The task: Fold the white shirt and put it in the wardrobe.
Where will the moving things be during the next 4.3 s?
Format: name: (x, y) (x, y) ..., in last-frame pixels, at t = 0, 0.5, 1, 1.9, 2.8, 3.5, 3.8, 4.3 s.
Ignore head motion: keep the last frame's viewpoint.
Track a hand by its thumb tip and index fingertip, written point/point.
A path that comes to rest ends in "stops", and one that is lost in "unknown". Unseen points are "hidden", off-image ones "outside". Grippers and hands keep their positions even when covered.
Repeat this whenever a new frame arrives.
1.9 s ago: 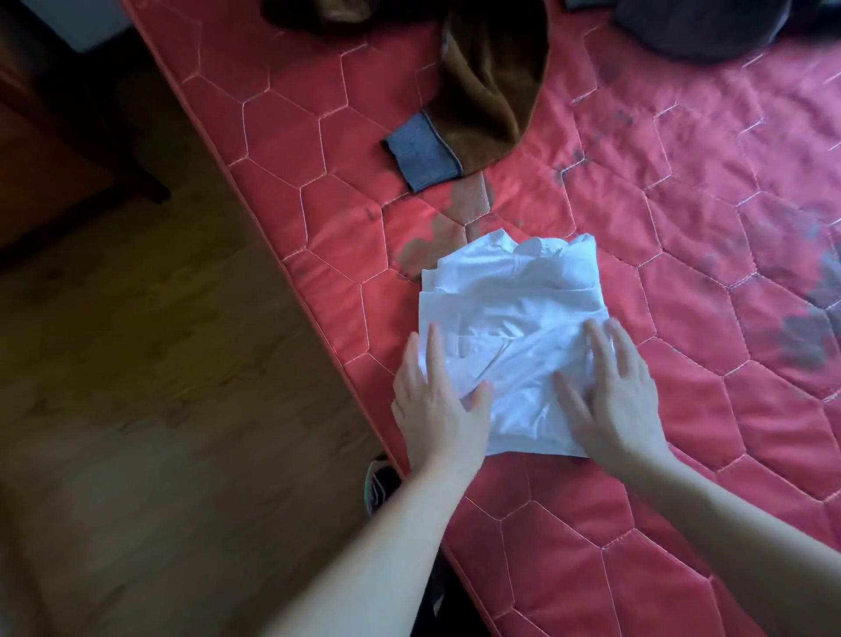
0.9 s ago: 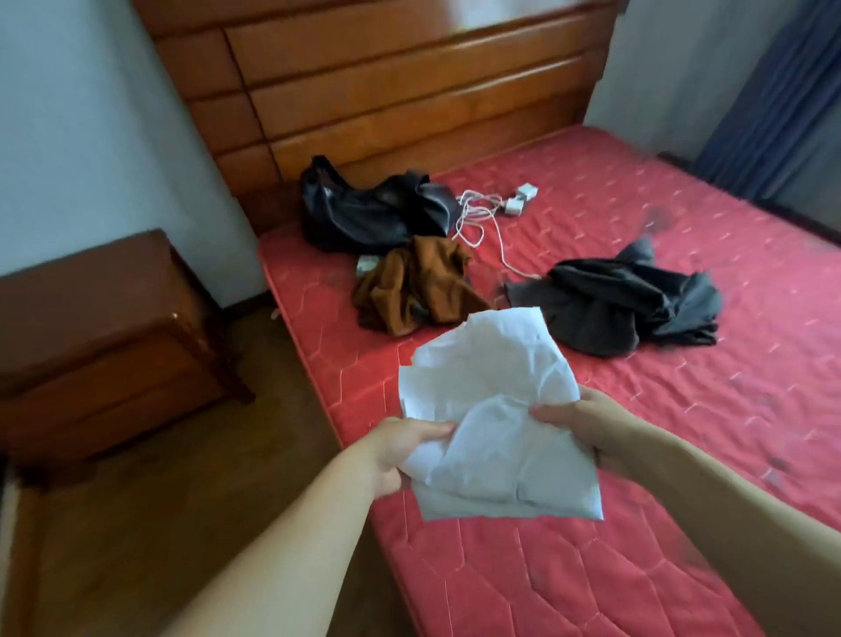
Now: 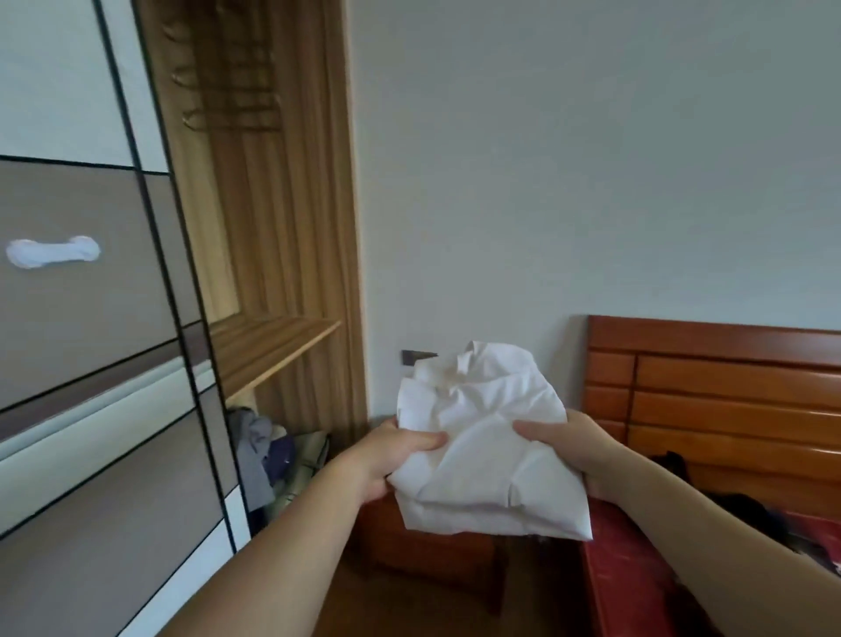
white shirt: (489, 444) (371, 376) (350, 320) (274, 305) (192, 323) (175, 326) stops
left hand: (452, 441)/(441, 427) (345, 389)/(341, 390) (318, 340)/(312, 338) (261, 332)/(257, 331) (178, 343)/(151, 332) (188, 338)/(165, 343) (191, 337)/(172, 338) (236, 304)/(229, 308)
right hand: (511, 429)/(515, 425) (392, 368)/(388, 364) (360, 327)/(355, 328) (288, 317)/(282, 314) (202, 339)/(197, 329) (187, 345)/(180, 337) (197, 332)/(192, 328) (265, 294)/(262, 296)

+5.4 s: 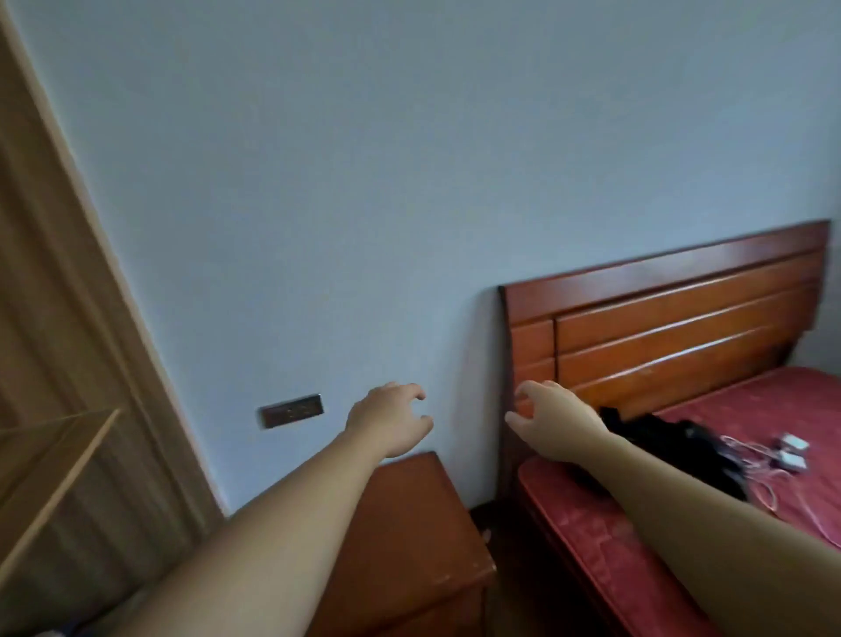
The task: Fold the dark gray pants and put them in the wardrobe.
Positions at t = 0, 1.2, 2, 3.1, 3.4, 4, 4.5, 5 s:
left hand: (429, 416)/(426, 393) outside outside outside outside outside outside outside
right hand: (504, 410)/(513, 389) outside outside outside outside outside outside unknown

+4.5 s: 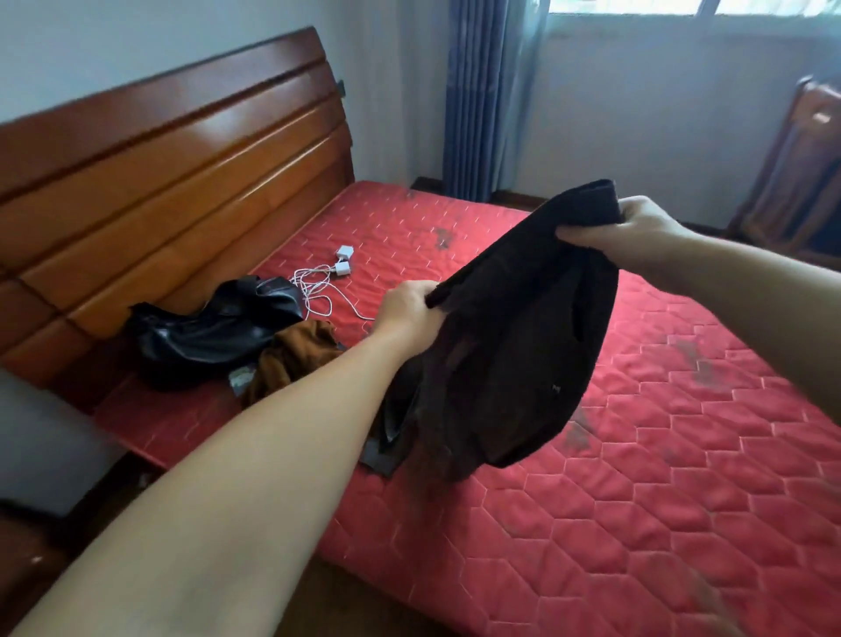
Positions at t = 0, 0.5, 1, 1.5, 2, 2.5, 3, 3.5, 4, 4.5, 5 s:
dark gray pants: (513, 355) (604, 356) (716, 335) (724, 420) (669, 432) (623, 414) (666, 272) (700, 281) (700, 308) (711, 364) (647, 348)
left hand: (452, 299)/(437, 318) (461, 364)/(462, 374) (653, 187)/(666, 215) (766, 224)/(790, 219) (749, 237)/(768, 228) (679, 254)/(707, 206) outside (800, 9)/(741, 83) (705, 56)/(696, 106) (696, 214)/(702, 209) (664, 225)/(640, 187)
right hand: (552, 231)/(562, 233) (695, 217)/(711, 227) outside (834, 224)/(795, 214) (740, 240)/(705, 190) (766, 247)/(758, 98) outside outside outside outside (811, 210)/(800, 209)

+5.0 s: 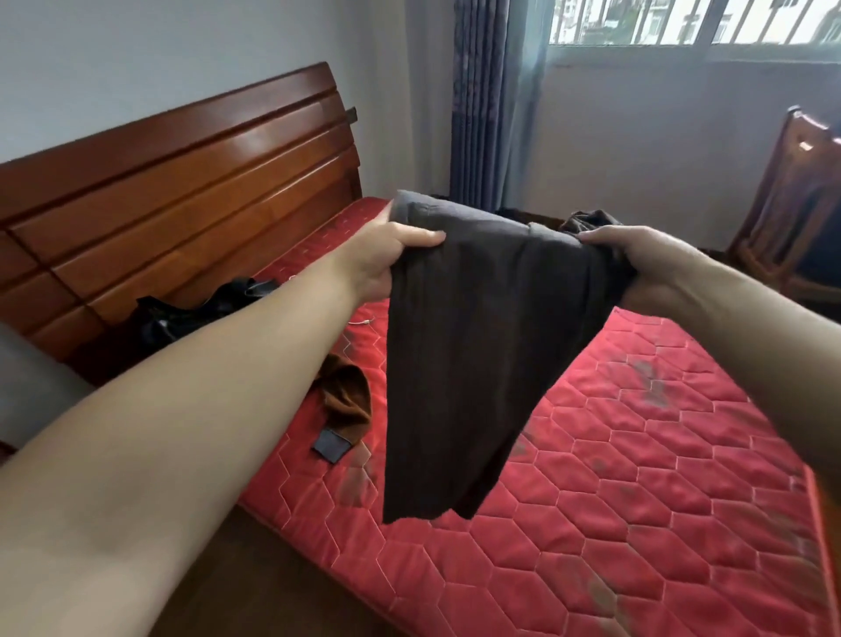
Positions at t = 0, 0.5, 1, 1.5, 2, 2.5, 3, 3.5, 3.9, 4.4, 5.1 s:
dark gray pants: (480, 348) (521, 361) (507, 353) (480, 294) (488, 286) (490, 306) (496, 272) (501, 364) (482, 502) (481, 481) (481, 476)
left hand: (444, 246)/(443, 215) (464, 301)/(471, 229) (471, 271)/(464, 262) (445, 239)/(466, 211) (449, 239)/(459, 211) (456, 249)/(463, 235) (468, 215)/(468, 207) (446, 378)/(445, 378) (425, 557)/(431, 553) (448, 462)/(444, 458) (442, 441)/(426, 423)
right hand: (571, 237)/(560, 237) (573, 246)/(592, 206) (574, 276)/(555, 256) (557, 237)/(550, 208) (553, 229)/(548, 216) (559, 258)/(555, 243) (562, 219)/(561, 218) (554, 407)/(551, 407) (529, 573)/(540, 576) (520, 467)/(522, 465) (508, 445)/(514, 444)

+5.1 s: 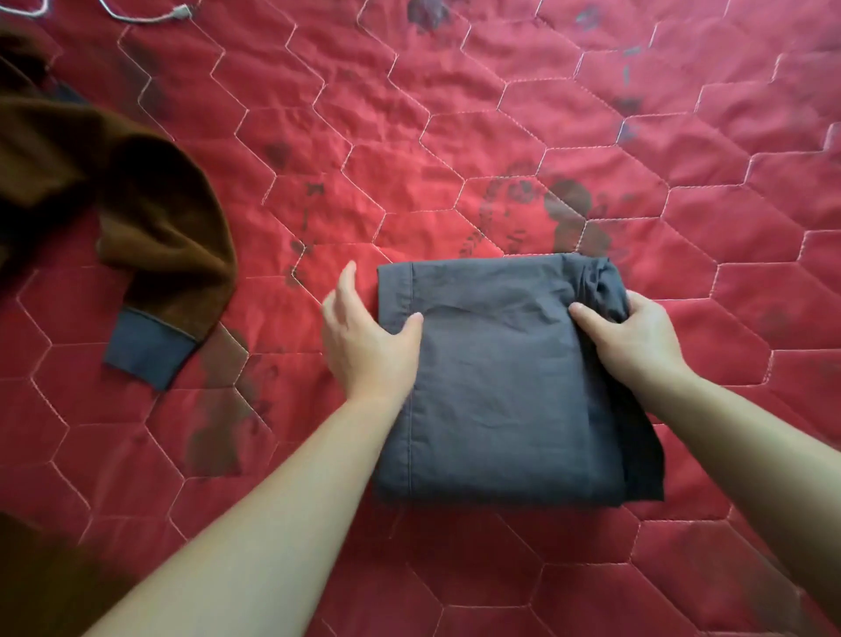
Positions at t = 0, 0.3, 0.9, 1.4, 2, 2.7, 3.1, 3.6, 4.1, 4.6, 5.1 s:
dark gray pants: (510, 384) (509, 379) (509, 388) (505, 379) (504, 458) (492, 418) (484, 416) hidden hidden hidden hidden
left hand: (411, 312)/(365, 271) (489, 367)/(476, 318) (486, 446)/(460, 380) (464, 524)/(475, 440) (458, 450)/(425, 432) (506, 491)/(470, 377) (483, 466)/(493, 379) unknown
right hand: (573, 302)/(583, 297) (508, 366)/(507, 321) (526, 451)/(532, 384) (570, 502)/(536, 450) (566, 477)/(582, 472) (521, 487)/(525, 388) (554, 437)/(511, 398) unknown

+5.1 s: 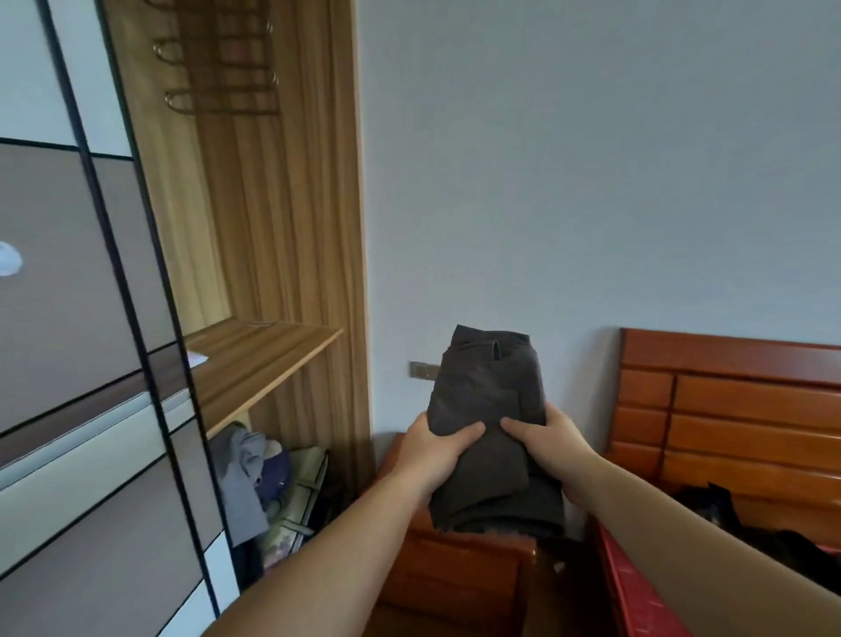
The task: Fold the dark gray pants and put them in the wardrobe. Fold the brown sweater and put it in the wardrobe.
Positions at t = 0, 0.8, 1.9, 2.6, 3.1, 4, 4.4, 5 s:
dark gray pants: (491, 428) (335, 347) (272, 330) (235, 326) (204, 325) (197, 329) stops
left hand: (485, 420)/(454, 409) (311, 344)/(299, 347) (274, 334)/(258, 334) (210, 322)/(208, 314) (214, 337)/(201, 330) (238, 306)/(229, 305) (281, 290)/(273, 288) (382, 308)/(381, 296)
right hand: (499, 417)/(505, 402) (338, 355)/(337, 345) (277, 332)/(278, 331) (234, 335)/(232, 337) (218, 321)/(218, 319) (259, 306)/(258, 297) (296, 283)/(297, 271) (406, 303)/(418, 290)

